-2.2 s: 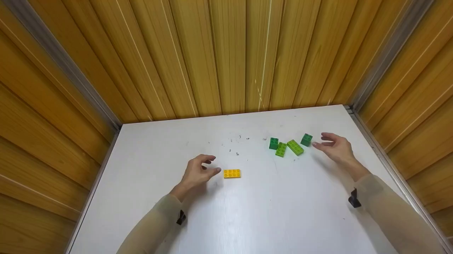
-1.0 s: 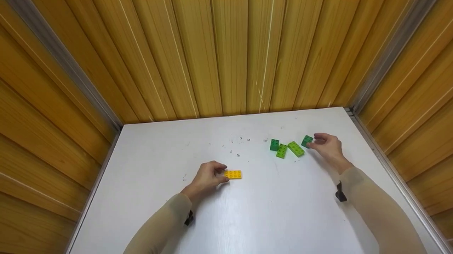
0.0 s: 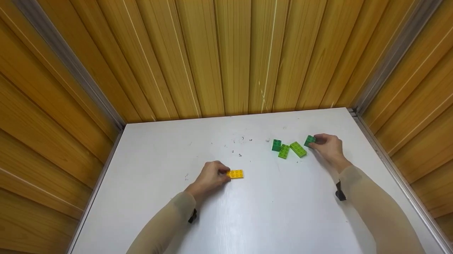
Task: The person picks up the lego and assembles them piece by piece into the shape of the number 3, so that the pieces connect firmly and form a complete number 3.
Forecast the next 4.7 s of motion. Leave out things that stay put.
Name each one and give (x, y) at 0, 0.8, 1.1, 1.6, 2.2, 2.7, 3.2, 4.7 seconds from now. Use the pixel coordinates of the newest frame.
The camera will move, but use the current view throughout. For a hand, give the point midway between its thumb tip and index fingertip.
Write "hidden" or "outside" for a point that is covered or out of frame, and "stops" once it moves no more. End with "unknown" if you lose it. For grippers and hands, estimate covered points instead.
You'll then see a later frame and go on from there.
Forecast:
dark green square lego brick: (310, 141) (312, 140) (310, 138) (304, 140) (295, 142) (287, 144) (282, 146) (262, 161)

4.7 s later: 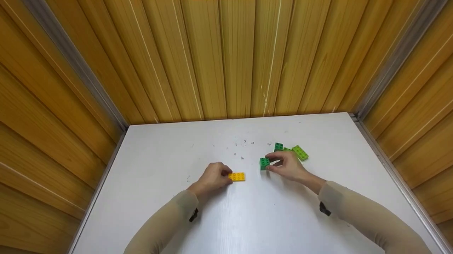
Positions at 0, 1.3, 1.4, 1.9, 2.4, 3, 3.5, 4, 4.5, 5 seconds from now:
dark green square lego brick: (264, 164) (248, 170) (247, 170) (245, 171) (243, 172) stops
left hand: (236, 179) (236, 179) (236, 179) (236, 178) (241, 176) (244, 172) (244, 174) stops
right hand: (270, 165) (253, 172) (252, 172) (249, 173) (247, 174) stops

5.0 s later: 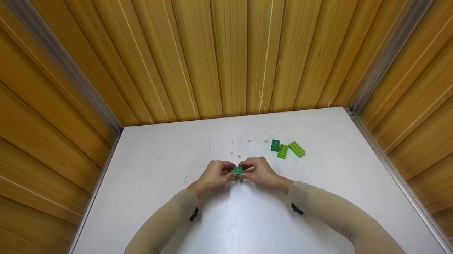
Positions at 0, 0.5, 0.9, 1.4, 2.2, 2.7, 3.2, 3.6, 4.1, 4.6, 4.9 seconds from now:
right hand: (242, 174) (242, 174) (244, 174) (251, 171) (260, 170) (266, 168) (271, 165) (277, 161) (282, 158) (287, 156) (291, 155)

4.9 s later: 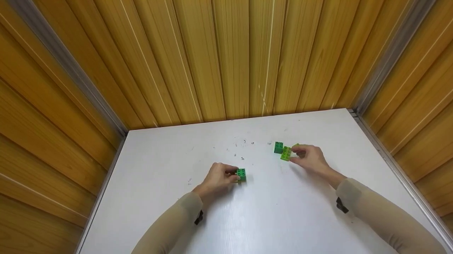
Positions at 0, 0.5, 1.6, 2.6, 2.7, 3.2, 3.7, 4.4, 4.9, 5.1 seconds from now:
long lime green lego brick: (297, 147) (297, 147) (301, 150) (300, 150) (300, 149) (299, 149) (298, 147) (294, 147) (290, 147) (287, 147)
right hand: (294, 156) (300, 154) (306, 154) (307, 154) (307, 154) (306, 153) (304, 151) (301, 150) (297, 150) (294, 151)

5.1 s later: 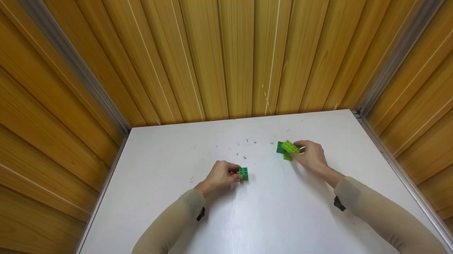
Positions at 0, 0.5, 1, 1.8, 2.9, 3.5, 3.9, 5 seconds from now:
long lime green lego brick: (290, 147) (285, 149) (281, 151) (274, 154) (265, 159) (259, 163) (254, 166) (244, 166)
right hand: (297, 151) (291, 152) (287, 154) (280, 156) (271, 162) (265, 167) (260, 168) (251, 169)

